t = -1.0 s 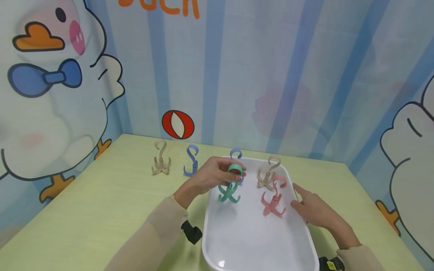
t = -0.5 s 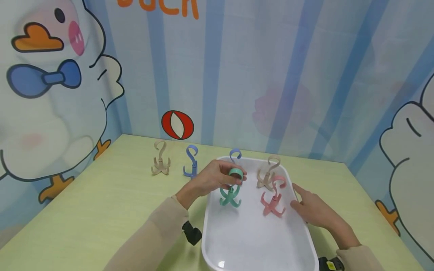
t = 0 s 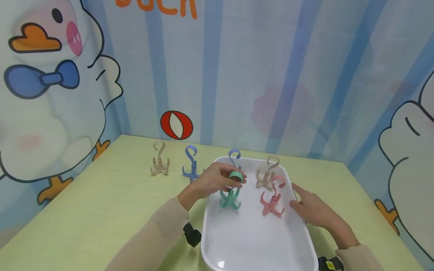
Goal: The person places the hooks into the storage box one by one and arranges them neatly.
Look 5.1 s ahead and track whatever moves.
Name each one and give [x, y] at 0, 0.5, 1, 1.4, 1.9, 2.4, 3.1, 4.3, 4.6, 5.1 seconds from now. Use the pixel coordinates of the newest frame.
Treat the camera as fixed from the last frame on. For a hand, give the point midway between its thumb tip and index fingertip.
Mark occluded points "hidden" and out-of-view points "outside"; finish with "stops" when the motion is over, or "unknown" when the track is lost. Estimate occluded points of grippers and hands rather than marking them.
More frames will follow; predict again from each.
left hand: [241, 178] [241, 179] [241, 180] [240, 178] [237, 170] [227, 161] [211, 153] [188, 147] stops

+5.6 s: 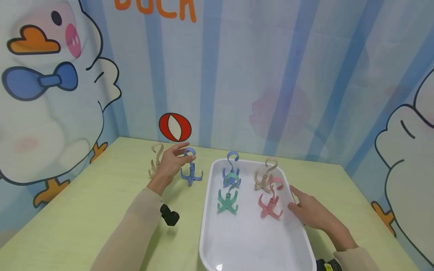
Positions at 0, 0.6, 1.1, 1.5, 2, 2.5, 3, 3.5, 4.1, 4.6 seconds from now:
blue plastic hook: [192, 166] [192, 167] [190, 169] [190, 171] [189, 174] [188, 175] [188, 174] [187, 174] [192, 175] [197, 178]
left hand: [194, 149] [196, 152] [196, 153] [196, 153] [195, 154] [193, 155] [194, 154] [195, 153] [201, 153] [206, 156]

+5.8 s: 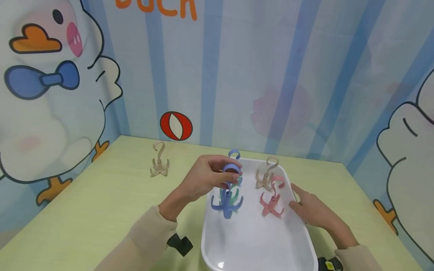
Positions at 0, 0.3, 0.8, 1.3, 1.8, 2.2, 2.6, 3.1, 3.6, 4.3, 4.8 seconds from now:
blue plastic hook: [229, 193] [237, 196] [251, 201] [264, 205] [275, 211] [279, 216] [280, 219] [280, 221] [280, 223] stops
left hand: [237, 170] [246, 174] [261, 180] [275, 183] [285, 191] [289, 197] [290, 200] [290, 201] stops

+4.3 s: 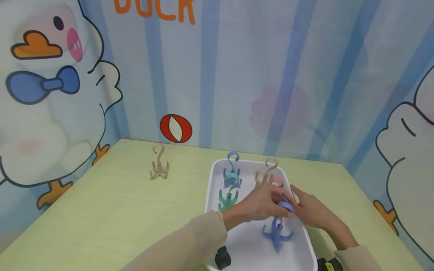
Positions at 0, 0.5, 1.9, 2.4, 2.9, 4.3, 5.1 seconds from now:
left hand: [287, 205] [287, 205] [242, 162] [223, 157] [203, 153] [164, 150] [158, 149]

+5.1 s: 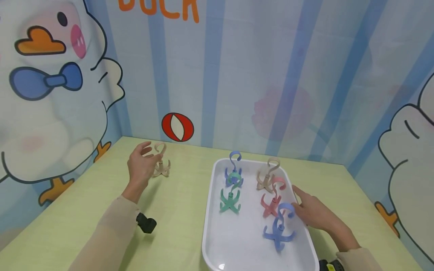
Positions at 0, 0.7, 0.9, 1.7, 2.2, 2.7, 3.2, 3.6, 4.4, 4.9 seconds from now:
beige plastic hook: [161, 162] [161, 162] [161, 162] [161, 161] [160, 161] [158, 161] [160, 161] [162, 162] [169, 164] [173, 164]
left hand: [160, 147] [167, 144] [168, 144] [167, 144] [167, 145] [166, 144] [167, 144] [170, 145] [176, 148] [180, 148]

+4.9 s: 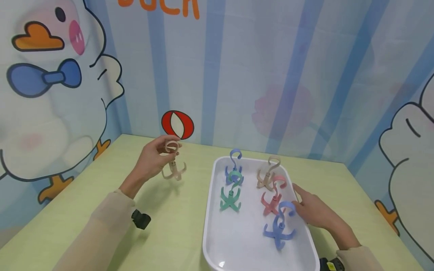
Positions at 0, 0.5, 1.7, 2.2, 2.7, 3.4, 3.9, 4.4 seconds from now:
beige plastic hook: [173, 162] [180, 162] [200, 173] [209, 180] [219, 192] [229, 209] [230, 218] [231, 224]
left hand: [181, 147] [188, 147] [208, 155] [216, 162] [227, 173] [239, 190] [242, 200] [241, 205]

